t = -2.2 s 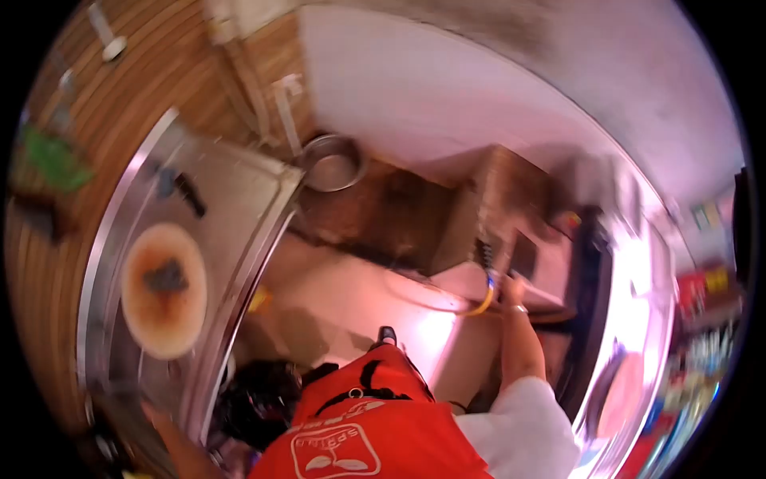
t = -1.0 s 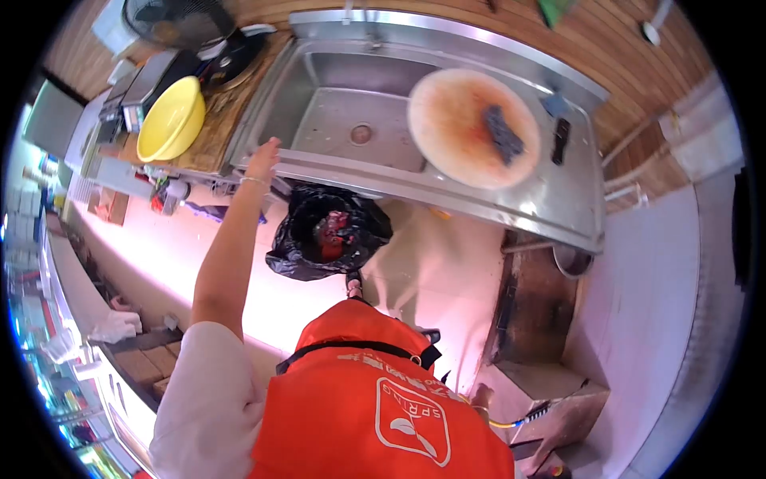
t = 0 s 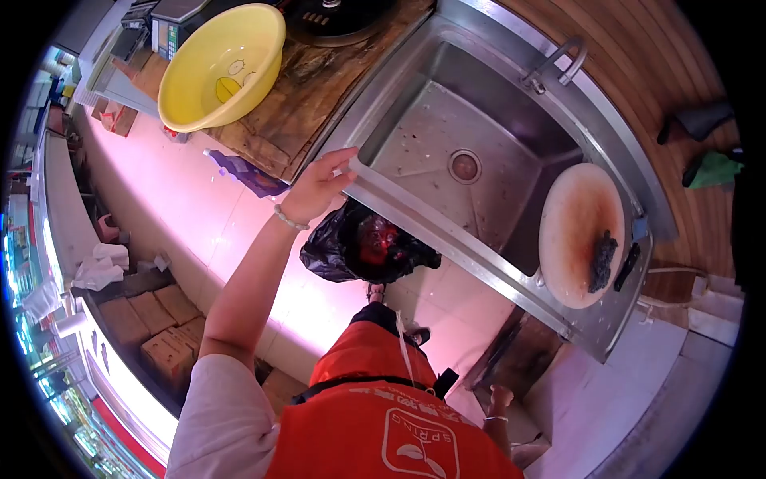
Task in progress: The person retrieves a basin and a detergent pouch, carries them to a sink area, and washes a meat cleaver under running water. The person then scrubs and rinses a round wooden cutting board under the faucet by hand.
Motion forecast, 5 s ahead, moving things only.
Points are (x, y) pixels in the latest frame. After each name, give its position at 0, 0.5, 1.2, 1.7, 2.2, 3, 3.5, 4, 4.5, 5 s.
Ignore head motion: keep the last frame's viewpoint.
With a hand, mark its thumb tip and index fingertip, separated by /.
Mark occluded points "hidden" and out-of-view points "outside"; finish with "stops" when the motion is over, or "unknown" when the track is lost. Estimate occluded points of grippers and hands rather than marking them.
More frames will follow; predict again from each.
round stained white cutting board: (583, 236) (583, 236) (586, 240) (581, 238) (569, 218) (505, 162) (502, 149) (507, 146) (516, 159) (500, 147)
steel wool scrubber: (601, 261) (601, 261) (616, 286) (607, 303) stops
metal faucet handle: (536, 85) (536, 85) (536, 85) (536, 85) (536, 85) (548, 85) stops
left hand: (353, 175)/(356, 151) (451, 217)/(447, 192) (541, 231)/(537, 237) (543, 229)/(536, 233) (507, 189)/(506, 192) (532, 91)/(545, 86) (510, 111)/(513, 120) (469, 159)/(471, 146) (514, 118)/(519, 124) (512, 115)/(504, 104)
right hand: (489, 385)/(495, 387) (543, 359)/(542, 357) (614, 300)/(628, 299) (603, 297)/(602, 294) (605, 271)/(597, 255) (527, 195)/(523, 190) (524, 179)/(519, 175) (534, 171)/(526, 167) (532, 184)/(530, 185) (531, 153)/(525, 154)

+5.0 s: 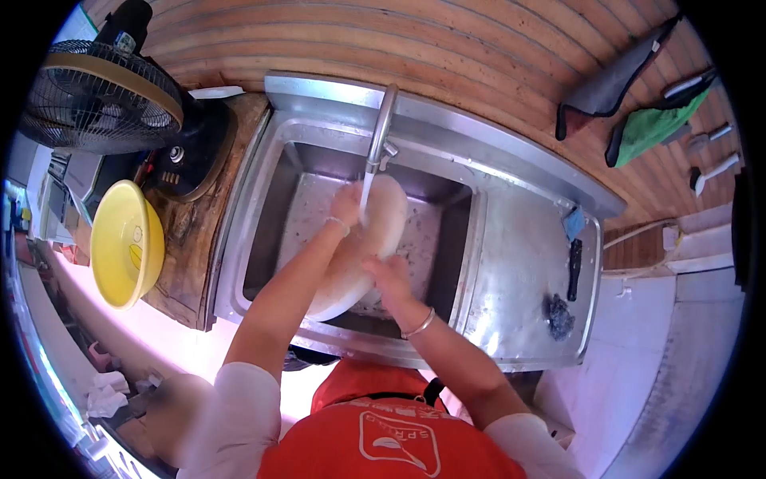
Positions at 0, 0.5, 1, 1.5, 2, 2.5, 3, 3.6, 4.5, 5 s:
round stained white cutting board: (354, 248) (341, 242) (348, 230) (369, 231) (355, 224) (330, 241) (324, 246) (338, 243) (374, 254) (355, 248)
left hand: (367, 199)/(360, 186) (319, 167)/(305, 157) (322, 208)/(327, 189) (368, 203)/(375, 188) (314, 196)/(315, 173) (232, 293)/(229, 274) (220, 309)/(221, 296) (216, 297)/(216, 279) (352, 290)/(347, 278) (357, 326)/(365, 328)
right hand: (368, 260)/(366, 260) (360, 238)/(365, 231) (360, 210)/(360, 192) (393, 215)/(393, 198) (369, 217)/(376, 202) (347, 216)/(351, 202) (348, 229)/(350, 214) (366, 228)/(362, 214) (402, 240)/(403, 240) (385, 253)/(386, 249)

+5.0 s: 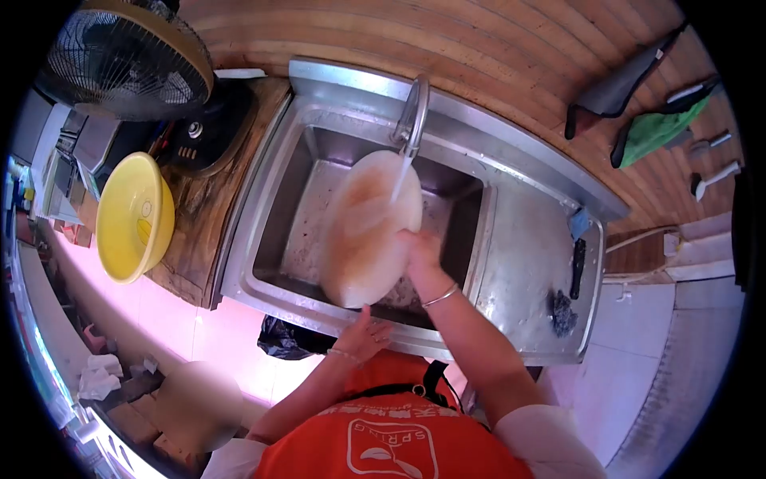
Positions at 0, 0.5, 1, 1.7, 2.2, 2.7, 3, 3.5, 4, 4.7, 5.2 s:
round stained white cutting board: (371, 230) (368, 235) (394, 231) (408, 245) (408, 242) (402, 243) (398, 239) (387, 225) (363, 226) (347, 233) (351, 272)
left hand: (368, 308)/(376, 311) (342, 258)/(337, 253) (340, 221)/(338, 223) (380, 218)/(381, 222) (377, 262)/(378, 247) (329, 231)/(320, 221) (317, 248)/(320, 240) (340, 229)/(344, 236) (344, 247)/(348, 248) (320, 250)/(325, 252) (365, 291)/(367, 291)
right hand: (400, 236)/(401, 233) (415, 268)/(406, 264) (404, 261)/(403, 257) (432, 281)/(432, 279) (436, 273)/(434, 273) (436, 270)/(433, 268) (433, 264)/(430, 263) (422, 242)/(417, 239) (380, 171)/(374, 183) (425, 228)/(430, 225) (379, 177)/(375, 183)

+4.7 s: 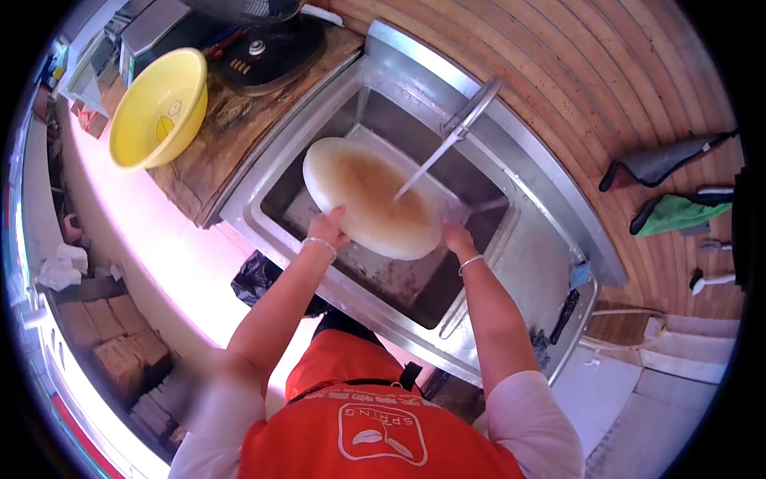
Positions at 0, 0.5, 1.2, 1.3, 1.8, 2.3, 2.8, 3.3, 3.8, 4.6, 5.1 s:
round stained white cutting board: (373, 198) (362, 238) (344, 231) (344, 227) (343, 223) (355, 223) (378, 228) (398, 212) (403, 203) (455, 225) (429, 216)
left hand: (342, 204)/(344, 208) (369, 261)/(370, 262) (358, 266)/(357, 270) (359, 265)/(356, 269) (357, 263)/(353, 269) (367, 259)/(366, 264) (359, 251)/(350, 255) (379, 233)/(362, 232) (386, 215)/(374, 210) (438, 192)/(439, 200) (429, 130)/(446, 139)
right hand: (443, 223)/(447, 224) (420, 158)/(414, 162) (416, 160)/(413, 164) (416, 162)/(414, 167) (414, 173)/(400, 174) (361, 193)/(355, 189) (404, 181)/(393, 186) (387, 165)/(385, 149) (388, 173)/(383, 157) (470, 194)/(468, 181) (471, 218)/(471, 206)

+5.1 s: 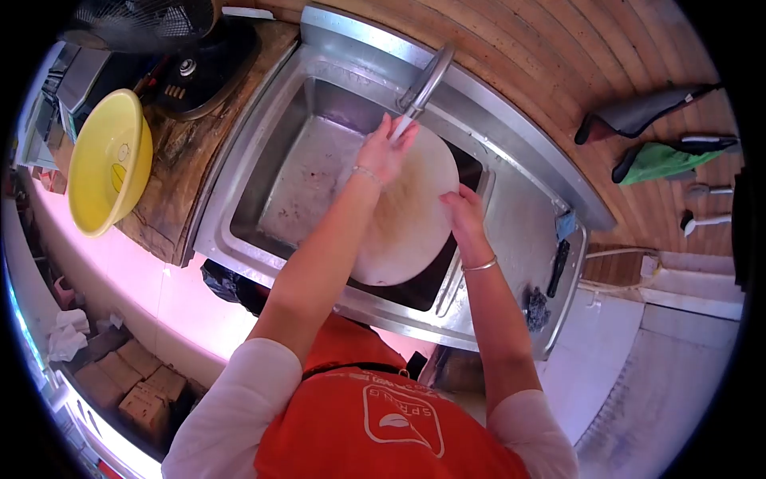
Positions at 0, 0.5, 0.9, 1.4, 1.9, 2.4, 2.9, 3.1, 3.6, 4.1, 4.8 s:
round stained white cutting board: (401, 204) (380, 201) (376, 204) (377, 201) (376, 206) (369, 182) (344, 176) (337, 182) (327, 183) (323, 178) (365, 189)
left hand: (383, 116)/(403, 122) (360, 249)/(362, 220) (382, 158)/(386, 165) (382, 243)/(391, 225) (358, 246)/(369, 216) (345, 198)/(346, 174) (322, 156)/(318, 144) (297, 167)/(296, 159) (284, 162)/(277, 148) (273, 146)/(265, 134) (311, 200)/(312, 198)
right hand: (445, 198)/(443, 185) (434, 213)/(436, 210) (433, 221)/(431, 213) (430, 224)/(429, 217) (425, 232)/(424, 222) (423, 143)/(418, 135) (328, 146)/(352, 124) (342, 208)/(343, 194) (378, 137)/(368, 135) (390, 235)/(401, 230) (384, 206)/(393, 197)

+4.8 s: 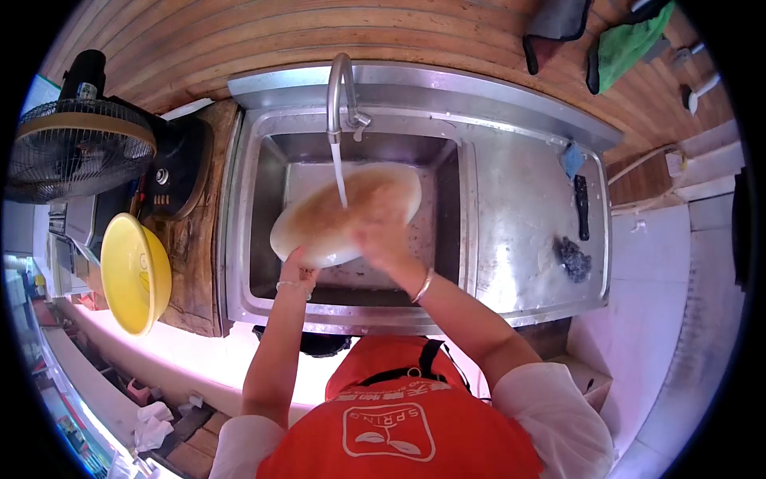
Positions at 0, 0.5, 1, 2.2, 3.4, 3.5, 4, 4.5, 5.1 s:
round stained white cutting board: (346, 216) (328, 230) (342, 218) (386, 232) (340, 235) (338, 234) (332, 245) (329, 286) (346, 302)
left hand: (302, 245)/(304, 242) (307, 257)/(314, 257) (335, 285)/(340, 298) (350, 178)/(358, 176) (332, 265)/(333, 262) (331, 265)/(332, 261) (312, 273)/(313, 271) (302, 316)/(303, 305) (305, 338)/(306, 325)
right hand: (358, 228)/(365, 215) (339, 174)/(346, 158) (384, 230)/(381, 224) (415, 261)/(412, 260) (337, 159)/(321, 169) (322, 173)/(315, 177) (371, 168)/(385, 142) (364, 134)/(367, 130) (424, 316)/(419, 319)

